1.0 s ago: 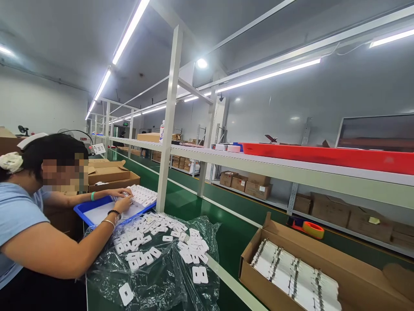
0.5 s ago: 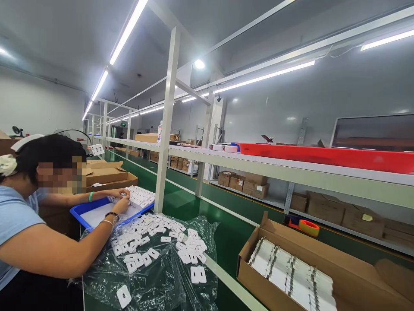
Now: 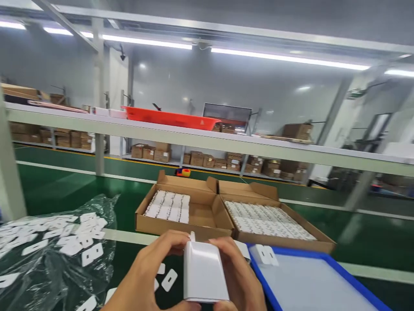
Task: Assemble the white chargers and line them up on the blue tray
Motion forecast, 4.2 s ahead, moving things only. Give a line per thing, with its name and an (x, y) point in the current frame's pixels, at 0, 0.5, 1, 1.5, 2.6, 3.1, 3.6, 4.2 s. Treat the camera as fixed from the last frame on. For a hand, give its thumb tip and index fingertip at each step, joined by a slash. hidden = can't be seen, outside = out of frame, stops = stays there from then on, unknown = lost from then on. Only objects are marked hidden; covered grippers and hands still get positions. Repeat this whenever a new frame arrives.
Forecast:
white USB charger: (204, 271) (195, 272) (198, 271) (208, 296) (184, 276) (184, 288) (183, 287) (189, 288)
left hand: (193, 295)/(193, 242) (193, 289)/(187, 256) (198, 265)/(188, 269) outside/(197, 268) (173, 254)/(189, 228) (185, 295)/(194, 246) (185, 293)/(201, 247) (185, 280)/(201, 238)
right hand: (220, 300)/(207, 246) (208, 283)/(197, 252) (207, 258)/(202, 261) outside/(204, 277) unknown

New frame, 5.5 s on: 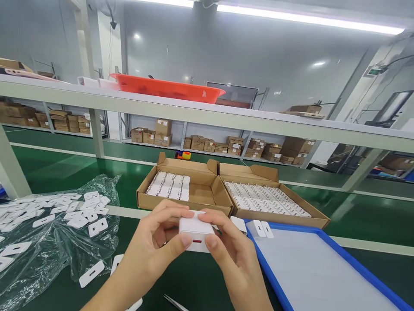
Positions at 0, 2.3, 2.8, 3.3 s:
white USB charger: (196, 232) (248, 306) (282, 275) (276, 238)
left hand: (194, 230)/(197, 220) outside/(241, 290) outside/(242, 305) (211, 287)/(227, 278)
right hand: (206, 231)/(197, 223) outside/(266, 296) (287, 266)/(293, 274) (284, 229)/(285, 230)

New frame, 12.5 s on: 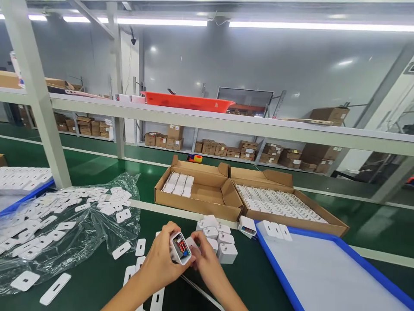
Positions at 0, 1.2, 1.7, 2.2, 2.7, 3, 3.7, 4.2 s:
white USB charger: (180, 249) (193, 277) (179, 253) (188, 271) (189, 273) (190, 277) (187, 276) (192, 281)
metal tweezers: (202, 292) (214, 297) (206, 296) stops
white slotted charger cover: (191, 244) hidden hidden (206, 305) (193, 257) (193, 260) (192, 270) (193, 265)
left hand: (186, 252)/(178, 233) (195, 287)/(197, 268) (187, 258)/(180, 249) (196, 283)/(194, 267) (194, 283)/(189, 255) (195, 284)/(188, 260) (192, 274)/(188, 266) (193, 295)/(194, 263)
right hand: (186, 245)/(186, 243) (206, 250)/(209, 254) unknown

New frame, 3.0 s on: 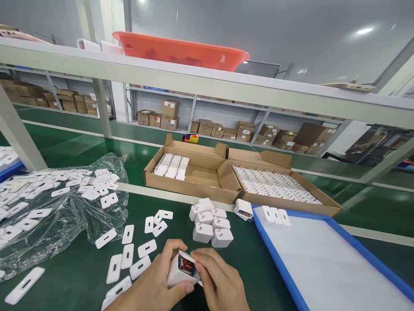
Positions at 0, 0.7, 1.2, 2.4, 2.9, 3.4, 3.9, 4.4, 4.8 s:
white USB charger: (182, 270) (180, 271) (185, 276) (166, 278) (184, 259) (181, 263) (180, 258) (186, 253) (185, 256)
white slotted charger cover: (187, 256) (185, 264) (187, 257) (167, 268) hidden hidden hidden hidden hidden
left hand: (189, 280)/(181, 250) (185, 270)/(180, 258) (186, 291)/(188, 255) (176, 250)/(185, 246) (184, 251)/(194, 251) (184, 259)/(192, 254) (183, 265)/(188, 252) (184, 260)/(184, 232) (184, 258)/(185, 243)
right hand: (201, 261)/(188, 258) (187, 283)/(181, 257) (193, 278)/(186, 254) (177, 296)/(168, 266) (189, 268)/(185, 252) (188, 282)/(184, 259) (187, 266)/(182, 251) (193, 263)/(188, 247) (190, 263)/(185, 251)

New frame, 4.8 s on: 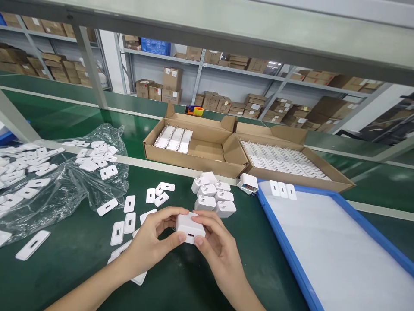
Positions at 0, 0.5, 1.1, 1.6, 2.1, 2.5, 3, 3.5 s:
white USB charger: (190, 228) (184, 223) (200, 261) (332, 213) (316, 202) (310, 199) (318, 201) (318, 201)
white USB charger: (225, 209) (225, 209) (225, 209) (225, 209) (225, 209) (225, 209) (225, 209) (231, 219)
left hand: (189, 230)/(190, 215) (183, 229)/(174, 216) (187, 260)/(192, 250) unknown
right hand: (196, 235)/(190, 223) (201, 230)/(206, 210) (209, 252)/(210, 238) (336, 206)/(337, 206) (312, 197)/(311, 195) (310, 195)/(307, 193) (313, 189)/(309, 186) (228, 226)/(228, 217)

